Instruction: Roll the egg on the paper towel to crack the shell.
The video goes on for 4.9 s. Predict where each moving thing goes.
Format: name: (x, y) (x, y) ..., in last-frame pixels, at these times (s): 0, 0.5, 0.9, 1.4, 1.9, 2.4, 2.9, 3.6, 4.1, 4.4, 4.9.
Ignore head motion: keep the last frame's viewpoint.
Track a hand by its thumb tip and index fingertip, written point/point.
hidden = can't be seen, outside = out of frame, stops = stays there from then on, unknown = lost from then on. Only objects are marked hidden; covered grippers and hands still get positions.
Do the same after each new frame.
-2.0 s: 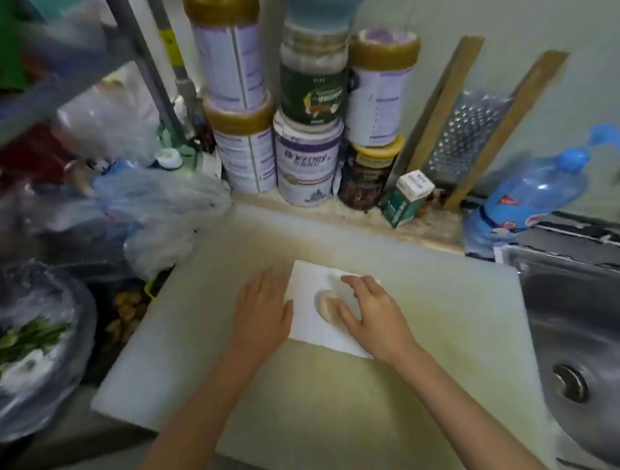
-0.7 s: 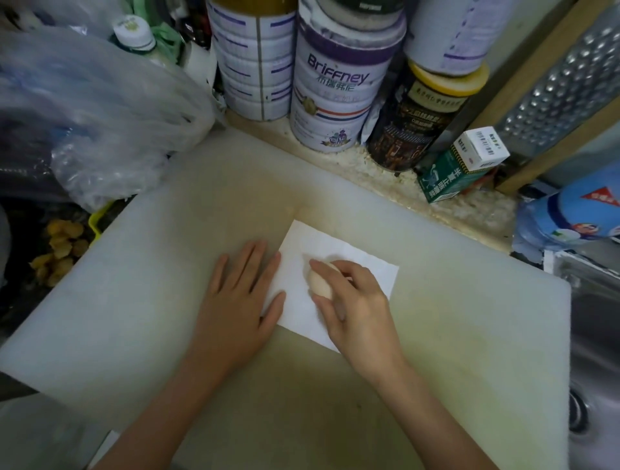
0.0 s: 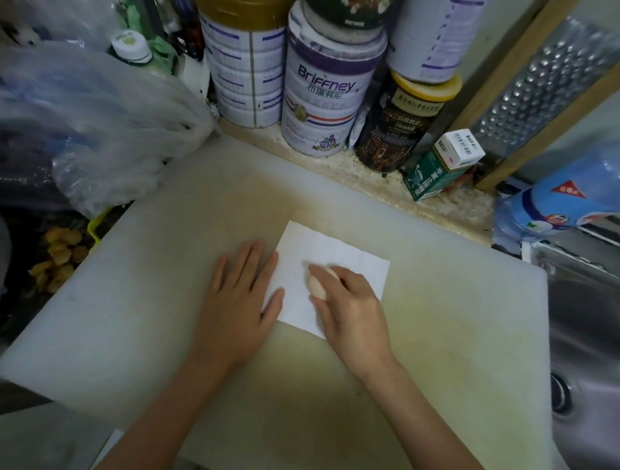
pale brown egg: (323, 282) (342, 271) (325, 275) (326, 276) (327, 287) (318, 287) (320, 289) (312, 274) (323, 256) (328, 269) (321, 285)
left hand: (277, 289)/(268, 258) (279, 291)/(268, 259) (282, 298)/(273, 278) stops
right hand: (318, 294)/(312, 261) (322, 279)/(344, 256) (312, 288)/(328, 268) (314, 288)/(332, 269) (313, 296)/(338, 273) (308, 295)/(318, 266) (307, 297)/(322, 266) (305, 279)/(305, 251) (313, 260)/(324, 230) (312, 271)/(328, 254) (315, 294)/(320, 272)

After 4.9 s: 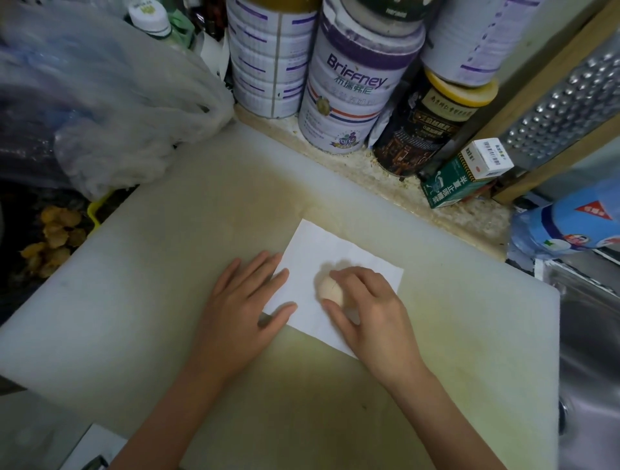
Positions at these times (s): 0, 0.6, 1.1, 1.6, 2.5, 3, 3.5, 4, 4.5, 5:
pale brown egg: (333, 290) (330, 288) (324, 287) (313, 303) (329, 273) (340, 284) (345, 279) (341, 278) (340, 285) (340, 272)
left hand: (292, 303)/(285, 275) (292, 303)/(284, 275) (291, 303)/(284, 275) (290, 303)/(285, 274) (292, 304)/(285, 275) (322, 306)/(332, 268) (335, 291)/(337, 257) (328, 290)/(325, 261) (325, 299)/(328, 267) (332, 282)/(327, 250)
right hand: (326, 299)/(333, 276) (325, 297)/(325, 272) (347, 292)/(334, 269) (299, 316)/(300, 286) (329, 280)/(324, 259) (338, 289)/(345, 264) (343, 297)/(353, 267) (345, 292)/(352, 270) (339, 298)/(347, 270) (341, 286)/(346, 263)

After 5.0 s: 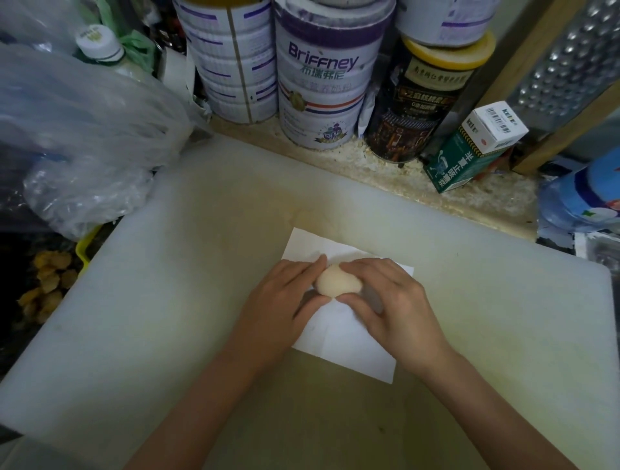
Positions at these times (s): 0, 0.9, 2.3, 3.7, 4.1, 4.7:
pale brown egg: (338, 281) (368, 268) (331, 311) (337, 332) (333, 324) (333, 319)
white paper towel: (342, 303) (339, 324) stops
left hand: (328, 293)/(322, 258) (336, 309)/(324, 253) (321, 341)/(320, 304) (326, 341)/(339, 301) (325, 340)/(319, 301) (327, 335)/(320, 308)
right hand: (341, 296)/(344, 270) (360, 282)/(368, 252) (325, 323)/(331, 285) (327, 345)/(335, 314) (329, 337)/(337, 305) (336, 337)/(344, 308)

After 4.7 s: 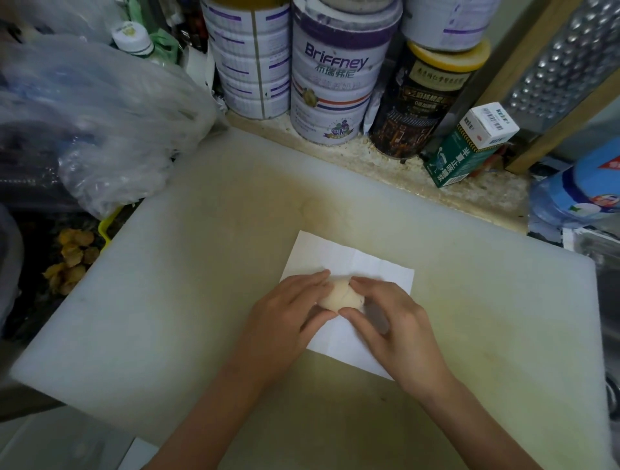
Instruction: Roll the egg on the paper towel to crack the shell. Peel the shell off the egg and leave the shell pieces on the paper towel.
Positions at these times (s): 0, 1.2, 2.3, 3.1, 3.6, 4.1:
pale brown egg: (340, 296) (347, 287) (330, 287) (318, 289) (314, 291) (313, 298)
left hand: (334, 310)/(327, 286) (361, 310)/(353, 262) (353, 297)/(341, 261) (331, 299)/(322, 268) (327, 303)/(317, 269) (337, 313)/(327, 271)
right hand: (342, 311)/(350, 286) (361, 291)/(360, 261) (351, 278)/(347, 275) (349, 291)/(352, 293) (340, 279)/(344, 280) (334, 289)/(326, 286)

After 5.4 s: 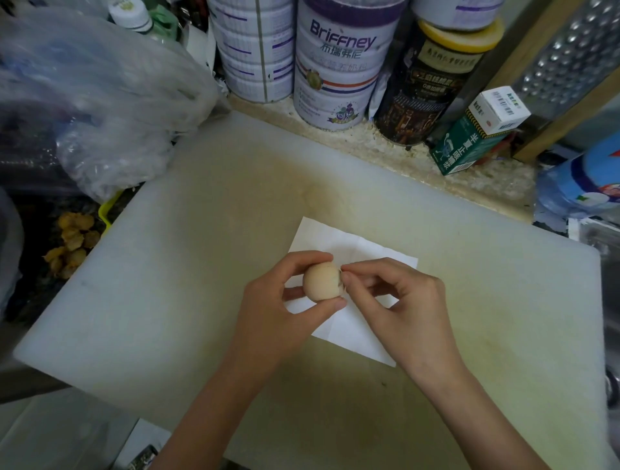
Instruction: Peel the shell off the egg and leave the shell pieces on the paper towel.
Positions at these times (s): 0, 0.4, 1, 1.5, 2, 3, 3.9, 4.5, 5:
pale brown egg: (323, 282) (323, 284) (317, 284) (320, 293) (321, 299) (319, 295) (325, 291) (323, 281) (322, 285)
left hand: (343, 301)/(332, 258) (341, 304)/(329, 263) (340, 302)/(316, 269) (343, 312)/(335, 260) (344, 317)/(332, 275) (351, 312)/(323, 275) (348, 305)/(334, 260) (348, 295)/(331, 254) (341, 302)/(330, 257)
right hand: (345, 277)/(337, 273) (356, 274)/(353, 276) (356, 275)/(343, 273) (337, 286)/(335, 293) (340, 291)/(331, 291) (326, 289)/(332, 291) (331, 293)/(336, 281) (346, 278)/(340, 276) (350, 270)/(343, 282)

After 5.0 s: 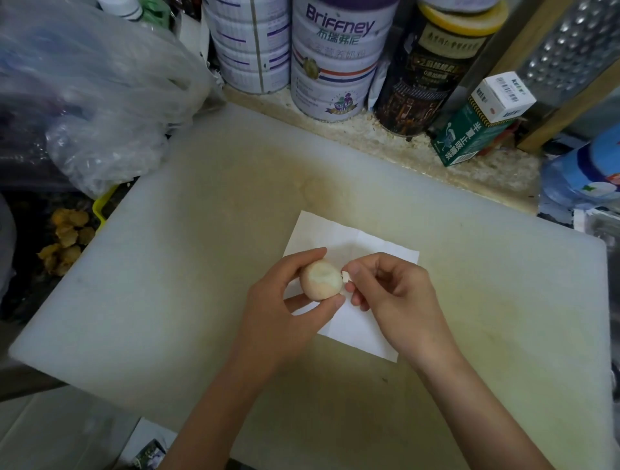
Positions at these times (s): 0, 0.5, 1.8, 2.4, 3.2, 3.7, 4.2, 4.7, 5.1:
pale brown egg: (321, 280) (317, 283) (309, 288) (317, 293) (306, 275) (313, 274) (317, 268) (322, 275) (327, 275)
left hand: (341, 297)/(329, 252) (328, 305)/(317, 267) (331, 299)/(324, 261) (341, 303)/(330, 260) (323, 291)/(310, 252) (338, 294)/(310, 247) (338, 286)/(319, 248) (333, 284)/(323, 244) (329, 270)/(328, 260)
right hand: (349, 264)/(342, 277) (344, 275)/(351, 287) (328, 293)/(322, 286) (337, 289)/(330, 294) (355, 279)/(336, 271) (329, 273)/(323, 263) (338, 269)/(341, 276) (352, 268)/(343, 253) (347, 267)/(339, 245)

